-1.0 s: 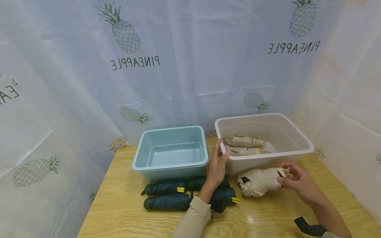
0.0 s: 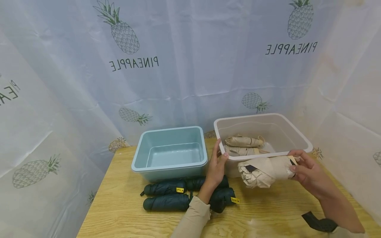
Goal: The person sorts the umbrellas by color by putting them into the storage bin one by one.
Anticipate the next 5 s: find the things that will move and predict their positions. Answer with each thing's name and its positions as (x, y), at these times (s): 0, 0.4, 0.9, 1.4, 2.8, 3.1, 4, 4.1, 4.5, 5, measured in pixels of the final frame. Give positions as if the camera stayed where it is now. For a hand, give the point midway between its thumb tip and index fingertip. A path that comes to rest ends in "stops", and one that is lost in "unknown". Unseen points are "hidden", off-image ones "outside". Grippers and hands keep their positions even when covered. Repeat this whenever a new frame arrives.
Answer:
beige folded umbrella: (267, 170) (270, 164) (270, 153) (266, 138) (243, 125) (240, 128) (242, 132) (242, 132) (244, 138) (244, 138)
right hand: (293, 163) (296, 155) (297, 142) (291, 127) (258, 114) (254, 118) (257, 123) (257, 124) (257, 127) (251, 127)

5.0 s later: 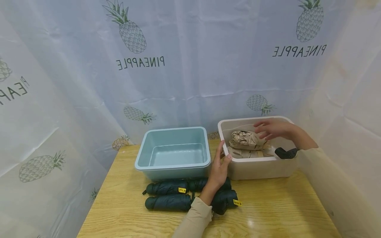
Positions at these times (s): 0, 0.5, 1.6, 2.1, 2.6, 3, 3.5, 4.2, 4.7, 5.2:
left hand: (227, 148) (227, 156) (147, 157) (137, 155) stops
right hand: (256, 129) (258, 140) (234, 185) (233, 190) (232, 195) (231, 199) (230, 201) (232, 199) (231, 194) (231, 192)

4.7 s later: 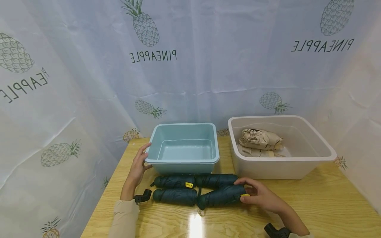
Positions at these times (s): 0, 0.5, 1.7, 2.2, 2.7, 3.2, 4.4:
dark green folded umbrella: (222, 196) (222, 195) (224, 193) (225, 190) (224, 185) (220, 177) (200, 128)
right hand: (239, 194) (239, 192) (242, 191) (245, 188) (245, 183) (241, 172) (218, 123)

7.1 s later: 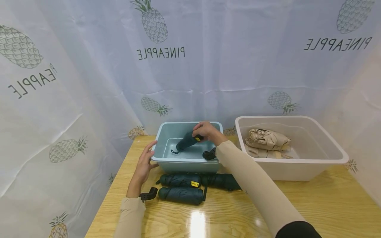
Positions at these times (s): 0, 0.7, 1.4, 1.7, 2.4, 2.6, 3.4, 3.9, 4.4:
right hand: (193, 134) (198, 135) (197, 132) (200, 130) (230, 169) (234, 180) (235, 185) stops

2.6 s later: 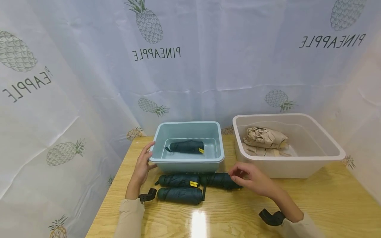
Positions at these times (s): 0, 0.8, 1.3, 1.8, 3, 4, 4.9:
dark green folded umbrella: (221, 180) (221, 180) (222, 182) (222, 182) (222, 180) (223, 180) (219, 171)
right hand: (232, 179) (233, 184) (234, 184) (234, 186) (231, 182) (233, 182) (231, 171)

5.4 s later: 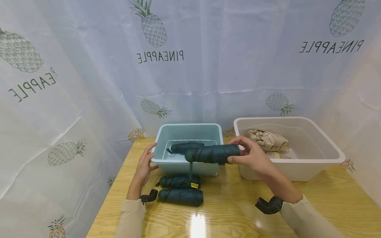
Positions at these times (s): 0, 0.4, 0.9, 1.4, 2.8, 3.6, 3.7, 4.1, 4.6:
dark green folded umbrella: (213, 154) (205, 145) (196, 138) (192, 139) (184, 147) (186, 151) (186, 151) (185, 155) (183, 157)
right hand: (229, 154) (222, 145) (210, 136) (204, 135) (190, 144) (190, 148) (190, 148) stops

